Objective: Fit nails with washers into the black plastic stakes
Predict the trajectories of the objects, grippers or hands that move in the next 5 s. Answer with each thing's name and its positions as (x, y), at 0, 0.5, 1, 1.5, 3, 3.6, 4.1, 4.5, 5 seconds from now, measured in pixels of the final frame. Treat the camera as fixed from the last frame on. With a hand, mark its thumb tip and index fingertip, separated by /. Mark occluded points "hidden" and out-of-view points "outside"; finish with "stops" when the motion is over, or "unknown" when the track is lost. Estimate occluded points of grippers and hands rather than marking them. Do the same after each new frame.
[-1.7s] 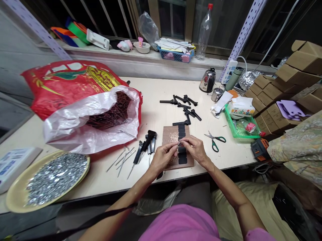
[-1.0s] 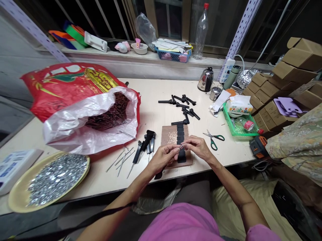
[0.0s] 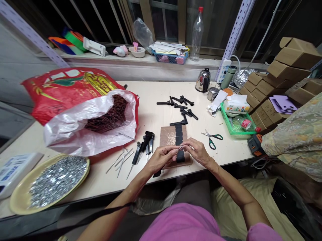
black plastic stake with nail: (185, 147) (185, 148) (184, 149) (183, 150) (181, 142) (184, 150) (196, 125) (196, 126) (197, 144)
left hand: (180, 150)/(183, 150) (181, 151)/(185, 152) (179, 152)/(183, 153) (177, 152)/(183, 152) (175, 144)/(177, 145) (175, 134)/(176, 134) (171, 147)/(169, 135) stops
right hand: (183, 147)/(179, 148) (183, 148)/(180, 149) (182, 150)/(180, 151) (179, 149)/(181, 153) (178, 140)/(180, 145) (174, 139)/(175, 143) (185, 126)/(186, 131) (186, 131)/(186, 136) (186, 148)/(187, 152)

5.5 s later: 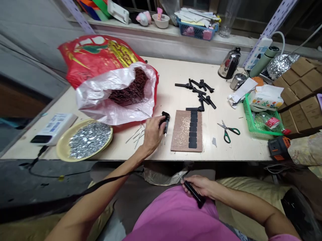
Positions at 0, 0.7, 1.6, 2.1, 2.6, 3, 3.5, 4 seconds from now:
black plastic stake with nail: hidden hidden (140, 121) (110, 127) (104, 126) (106, 127) (114, 126) (116, 126)
small silver washer: hidden hidden hidden (78, 126) (74, 126) (84, 125) (95, 124) (98, 125)
left hand: (165, 123)/(167, 118) (107, 137)/(112, 137) (92, 125)/(96, 127) (74, 124)/(76, 128) (66, 126)/(82, 126) (77, 125)/(90, 125) (90, 124)/(100, 125) (96, 123)/(103, 125)
right hand: (181, 174)/(182, 179) (149, 145)/(146, 146) (127, 120)/(124, 122) (99, 129)/(89, 128) (95, 129)/(94, 128) (99, 127)/(106, 129) (109, 126)/(117, 129) (113, 127)/(116, 128)

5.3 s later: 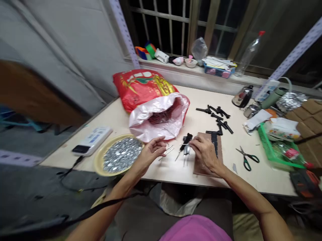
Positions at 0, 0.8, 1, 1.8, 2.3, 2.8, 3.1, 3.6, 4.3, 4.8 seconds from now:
black plastic stake with nail: (193, 144) (236, 166) (232, 141) (233, 153) (229, 152) (205, 210) hidden hidden hidden hidden
black plastic stake with nail: (185, 142) (185, 142) (185, 142) (185, 142) (185, 142) (185, 142) (185, 142) (186, 137) (180, 142) (156, 151)
left hand: (167, 146)/(167, 140) (202, 170)/(207, 153) (202, 170)/(206, 153) (201, 170)/(206, 152) (203, 170)/(205, 153) (174, 146)/(177, 141) (126, 143)/(130, 141) (129, 145)/(129, 148) (126, 146)/(127, 147) (142, 150)/(141, 148)
right hand: (191, 143)/(189, 144) (221, 166)/(220, 169) (222, 143)/(221, 146) (219, 152)/(217, 155) (220, 150)/(221, 154) (194, 193)/(197, 201) (182, 200)/(176, 200) (180, 146)/(178, 150) (169, 148)/(160, 145) (154, 153)/(145, 149)

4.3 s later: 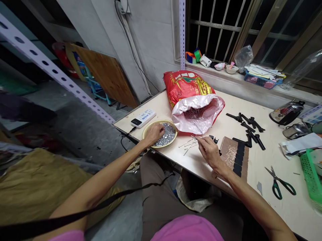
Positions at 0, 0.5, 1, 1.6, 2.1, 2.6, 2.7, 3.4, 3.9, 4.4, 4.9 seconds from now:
black plastic stake with nail: (210, 141) (190, 141) (217, 156) (221, 158) (221, 161) (226, 163) (226, 163) (226, 164) (223, 164) (224, 164) (227, 163)
small silver washer: hidden (180, 135) (192, 138) (199, 139) (201, 143) (200, 144) (200, 144) hidden hidden hidden hidden
left hand: (163, 131)/(164, 132) (181, 136)/(178, 135) (193, 139)/(189, 138) (202, 140)/(198, 140) (204, 142)/(198, 143) (202, 143)/(197, 147) (201, 142)/(196, 148) (199, 145)/(196, 150) (201, 146)/(196, 151) (201, 148)/(196, 152) (204, 144)/(201, 152)
right hand: (199, 142)/(192, 137) (187, 142)/(181, 137) (199, 144)/(192, 140) (205, 146)/(198, 141) (203, 147)/(201, 146) (203, 148)/(202, 149) (203, 149)/(202, 149) (201, 150)/(202, 151) (201, 151)/(201, 151) (202, 153)/(200, 152) (206, 152)/(203, 150)

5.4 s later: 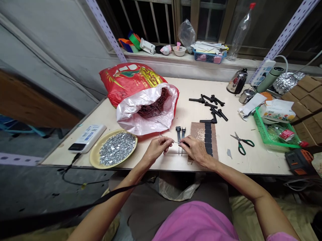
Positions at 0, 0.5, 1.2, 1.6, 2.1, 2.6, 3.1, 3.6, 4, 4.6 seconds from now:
black plastic stake with nail: (186, 144) (227, 133) (228, 127) (228, 130) (229, 144) (221, 153) (226, 143) (224, 155) (221, 157) (201, 180)
left hand: (176, 140)/(174, 145) (197, 151)/(198, 136) (201, 156)/(201, 137) (202, 157)/(202, 137) (202, 156)/(201, 137) (199, 155)/(201, 142) (200, 157)/(202, 141) (204, 153)/(207, 143) (207, 153)/(209, 153) (173, 137)/(174, 134)
right hand: (179, 144)/(178, 143) (215, 129)/(214, 129) (216, 131)/(212, 137) (216, 134)/(212, 139) (215, 146)/(213, 149) (214, 148)/(214, 152) (213, 142)/(212, 145) (216, 151)/(214, 155) (213, 153)/(211, 157) (196, 176)/(192, 182)

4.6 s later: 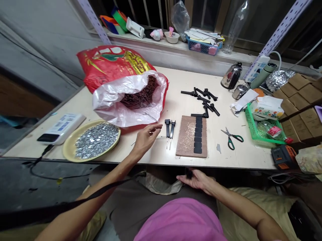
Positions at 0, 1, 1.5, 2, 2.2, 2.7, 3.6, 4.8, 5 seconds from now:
black plastic stake with nail: (168, 127) (168, 122) (146, 130) (165, 125) (168, 125) (184, 136) (169, 135) (190, 139) (172, 139)
small silver washer: hidden hidden (121, 126) (134, 126) (138, 127) (148, 131) (151, 132) hidden hidden
left hand: (159, 129)/(162, 126) (106, 128)/(110, 130) (121, 125)/(124, 127) (135, 125)/(137, 127) (136, 125)/(140, 128) (147, 130)/(147, 130) (153, 132)/(152, 133) (160, 132)/(154, 142) (159, 133)/(153, 143)
right hand: (184, 170)/(180, 175) (156, 128)/(152, 130) (139, 133)/(127, 129) (150, 132)/(138, 127) (153, 132)/(142, 127) (156, 132)/(158, 133) (160, 135)/(159, 138) (166, 136)/(166, 139) (164, 136)/(164, 143)

